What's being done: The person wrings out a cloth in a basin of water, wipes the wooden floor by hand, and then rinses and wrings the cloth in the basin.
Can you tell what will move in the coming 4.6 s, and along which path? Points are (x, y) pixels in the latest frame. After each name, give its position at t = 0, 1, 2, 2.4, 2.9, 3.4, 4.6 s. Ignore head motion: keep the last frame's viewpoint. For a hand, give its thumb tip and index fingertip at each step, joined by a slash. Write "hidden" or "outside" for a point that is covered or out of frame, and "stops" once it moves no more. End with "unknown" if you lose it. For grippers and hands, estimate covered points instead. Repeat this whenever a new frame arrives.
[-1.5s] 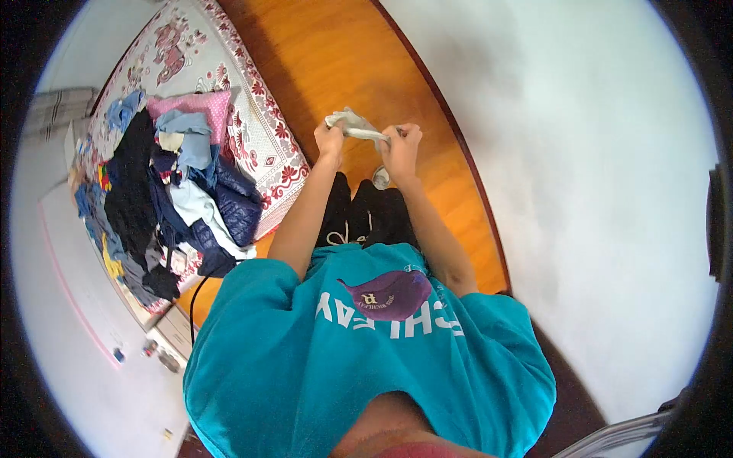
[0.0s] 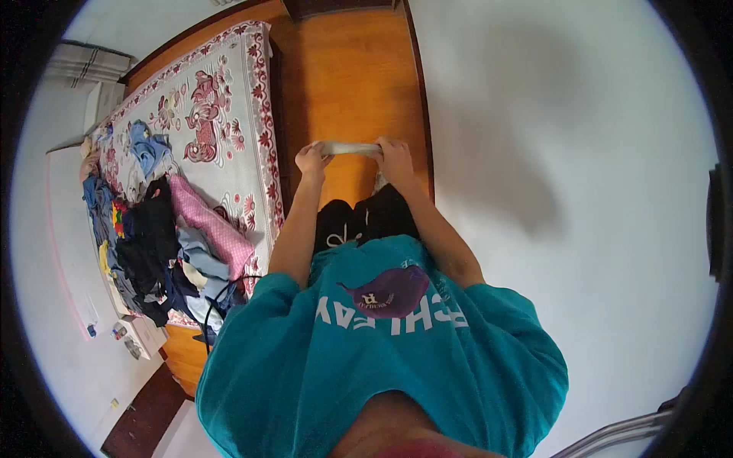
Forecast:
grey-green cloth: (349, 149) (317, 38) (380, 3) outside (366, 8) (376, 37) (411, 75)
left hand: (320, 140)/(316, 142) (299, 34)/(300, 37) outside outside (375, 1)/(374, 2) (381, 27)/(379, 28) (404, 71)/(412, 73)
right hand: (373, 151)/(379, 143) (339, 41)/(343, 36) (384, 17)/(389, 17) (356, 2)/(362, 4) (349, 15)/(356, 19) (367, 47)/(373, 49) (400, 73)/(408, 74)

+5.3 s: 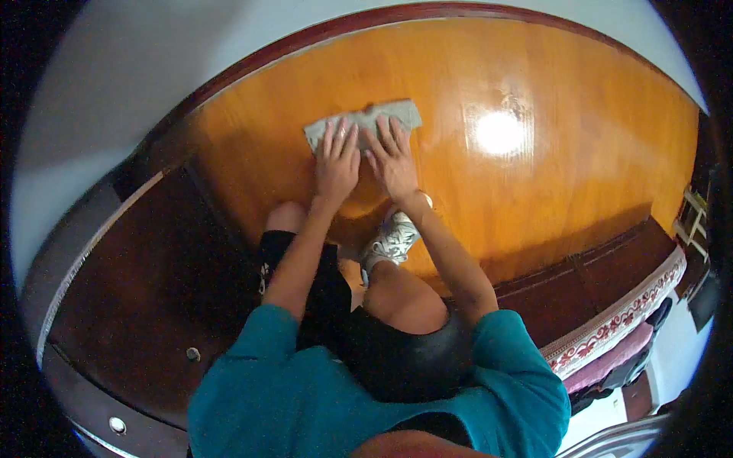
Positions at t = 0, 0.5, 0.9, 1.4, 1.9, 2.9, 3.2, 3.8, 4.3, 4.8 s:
grey-green cloth: (363, 124) (264, 107) (266, 159) (274, 118) (353, 117) (408, 124) (362, 147) (330, 127) (332, 174) (442, 137)
left hand: (357, 150)/(356, 127) (263, 130)/(259, 110) (267, 179)/(266, 160) (276, 142)/(275, 123) (351, 148)/(354, 125) (393, 139)/(403, 115) (353, 171)/(355, 150) (326, 150)/(325, 126) (352, 196)/(335, 180) (434, 149)/(442, 133)
right hand: (369, 153)/(367, 129) (282, 126)/(267, 111) (292, 178)/(272, 166) (293, 142)/(278, 129) (368, 142)/(363, 127) (419, 143)/(417, 122) (379, 167)/(372, 150) (352, 141)/(337, 122) (347, 193)/(342, 185) (449, 154)/(456, 135)

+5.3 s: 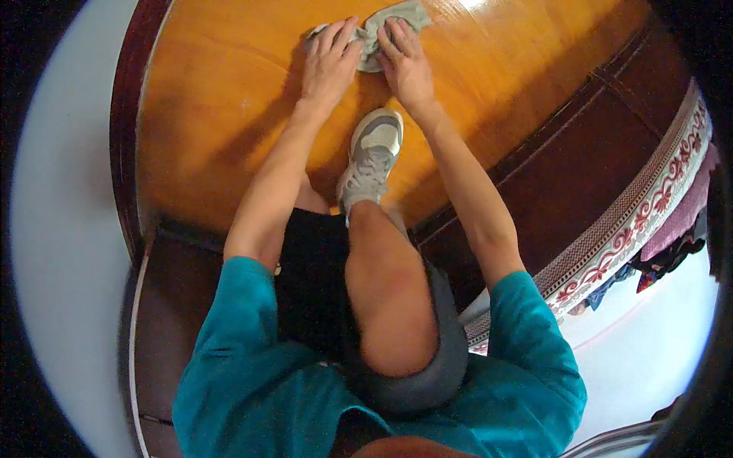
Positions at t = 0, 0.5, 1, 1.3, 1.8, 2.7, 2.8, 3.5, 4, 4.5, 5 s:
grey-green cloth: (369, 40) (371, 42) (386, 129) (393, 47) (388, 129) (403, 98) (341, 69) (260, 89) (350, 120) (369, 98) (381, 104)
left hand: (355, 51)/(360, 40) (352, 51)/(376, 27) (364, 142)/(389, 129) (373, 53)/(394, 28) (368, 135)/(392, 121) (381, 101)/(403, 82) (327, 79)/(333, 49) (256, 103)/(250, 74) (349, 132)/(352, 102) (360, 109)/(369, 81) (369, 121)/(379, 92)
right hand: (381, 55)/(380, 31) (387, 51)/(378, 27) (399, 147)/(393, 132) (407, 60)/(403, 47) (401, 151)/(396, 129) (409, 113)/(414, 98) (360, 81)/(357, 64) (281, 106)/(275, 99) (374, 143)/(363, 135) (393, 117)/(385, 99) (397, 117)/(391, 102)

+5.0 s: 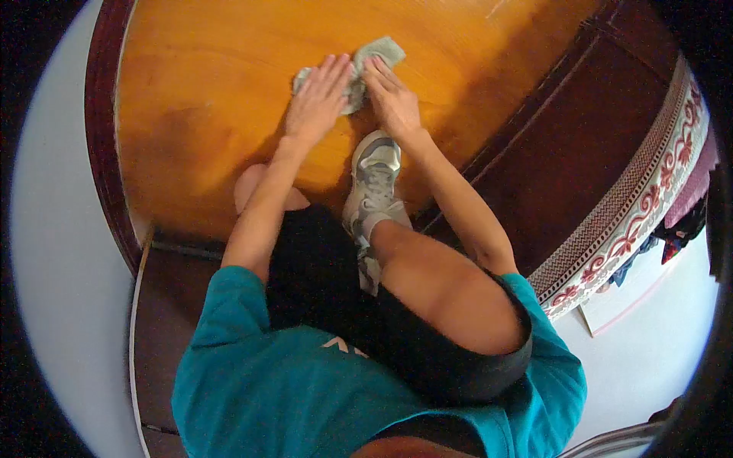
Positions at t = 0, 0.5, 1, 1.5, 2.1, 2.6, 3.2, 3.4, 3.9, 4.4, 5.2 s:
grey-green cloth: (354, 78) (351, 71) outside (389, 54) (427, 102) (466, 73) (389, 42) (364, 105) (346, 59) (381, 82) outside
left hand: (344, 99)/(349, 65) (325, 86)/(334, 58) outside (374, 68)/(388, 42) (410, 110)/(433, 99) (452, 76)/(474, 65) (358, 56)/(378, 32) (341, 133)/(355, 107) (326, 79)/(332, 55) (336, 107)/(335, 88) outside
right hand: (374, 89)/(365, 74) (371, 105)/(368, 79) outside (382, 85)/(388, 56) (414, 132)/(426, 109) (452, 101)/(469, 83) (395, 67)/(400, 48) (383, 125)/(380, 108) (366, 73)/(366, 63) (414, 94)/(410, 78) outside

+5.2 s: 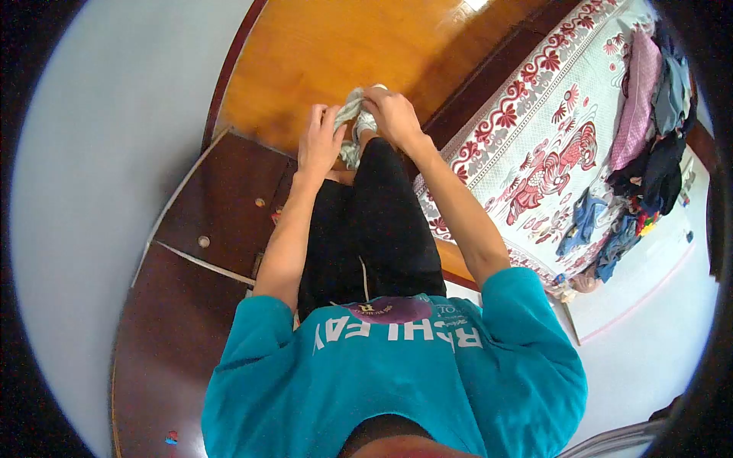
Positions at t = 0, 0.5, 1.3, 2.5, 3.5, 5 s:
grey-green cloth: (349, 110) (339, 172) (339, 187) (319, 121) (316, 103) (360, 87)
left hand: (344, 125)/(336, 108) (330, 188)/(329, 175) (334, 202)/(328, 188) (329, 138)/(318, 131) (321, 117)/(312, 109) (346, 101)/(350, 88)
right hand: (365, 104)/(366, 98) (355, 173)/(353, 162) (353, 181)/(348, 173) (329, 125)/(319, 121) (327, 112)/(313, 110) (371, 98)/(360, 88)

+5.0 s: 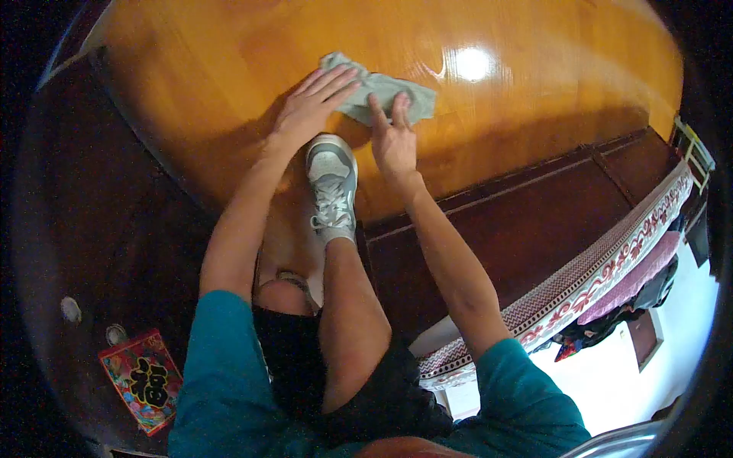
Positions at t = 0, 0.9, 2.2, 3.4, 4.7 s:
grey-green cloth: (377, 94) (253, 153) (283, 183) outside outside
left hand: (329, 103)/(358, 83) (258, 182)/(245, 167) (269, 197)/(264, 176) outside outside
right hand: (378, 126)/(374, 96) (269, 173)/(254, 159) (312, 196)/(306, 187) outside outside

